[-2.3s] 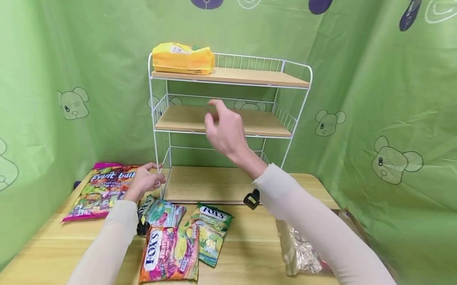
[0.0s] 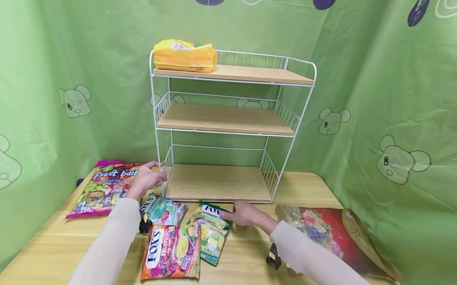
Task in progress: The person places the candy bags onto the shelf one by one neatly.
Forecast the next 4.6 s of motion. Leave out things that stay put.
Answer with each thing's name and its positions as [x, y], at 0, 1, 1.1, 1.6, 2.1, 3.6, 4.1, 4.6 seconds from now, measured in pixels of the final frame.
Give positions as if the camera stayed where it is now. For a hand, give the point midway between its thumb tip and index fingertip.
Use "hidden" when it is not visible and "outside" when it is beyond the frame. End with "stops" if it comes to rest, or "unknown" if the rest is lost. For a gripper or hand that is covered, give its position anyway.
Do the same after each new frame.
green Fox's candy bag: [211, 230] [211, 231] [211, 231] [210, 231] [210, 232] [216, 225] [220, 223] [219, 223]

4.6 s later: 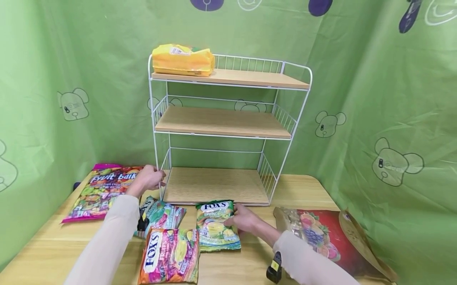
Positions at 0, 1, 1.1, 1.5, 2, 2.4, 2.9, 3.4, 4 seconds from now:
green Fox's candy bag: [217, 226] [218, 224] [217, 223] [219, 221] [221, 214] [224, 208] [230, 186] [236, 165] [249, 117]
right hand: [238, 217] [237, 211] [239, 210] [240, 205] [244, 198] [245, 191] [251, 168] [257, 146] [276, 101]

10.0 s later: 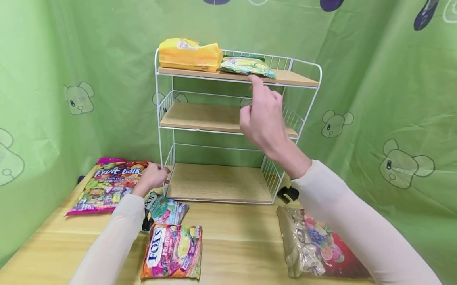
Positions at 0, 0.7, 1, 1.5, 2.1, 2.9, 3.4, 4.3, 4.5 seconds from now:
right hand: [260, 94] [232, 150] [226, 168] [214, 191] [198, 216] [193, 231] [193, 232] [198, 233] [198, 234]

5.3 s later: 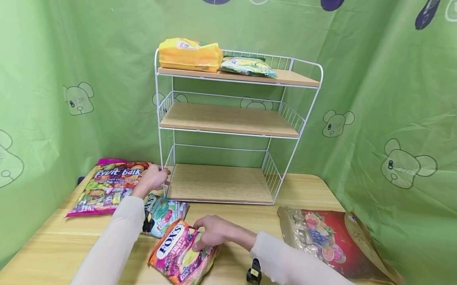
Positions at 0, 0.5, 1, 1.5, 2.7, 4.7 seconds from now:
pink and orange Fox's candy bag: [184, 253] [192, 249] [201, 241] [212, 218] [238, 161] [281, 66]
right hand: [204, 237] [211, 234] [218, 222] [230, 202] [258, 150] [308, 60]

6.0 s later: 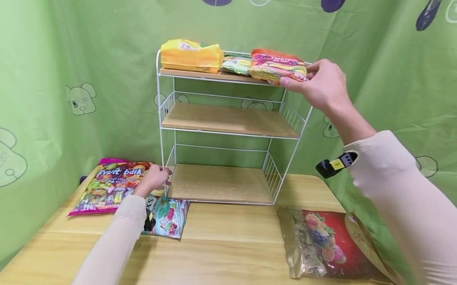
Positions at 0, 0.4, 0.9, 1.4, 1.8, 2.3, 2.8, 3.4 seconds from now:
pink and orange Fox's candy bag: [278, 66] [277, 66] [276, 65] [275, 65] [273, 63] [268, 62] stops
right hand: [305, 74] [303, 72] [302, 70] [290, 80] [282, 75] [274, 72] stops

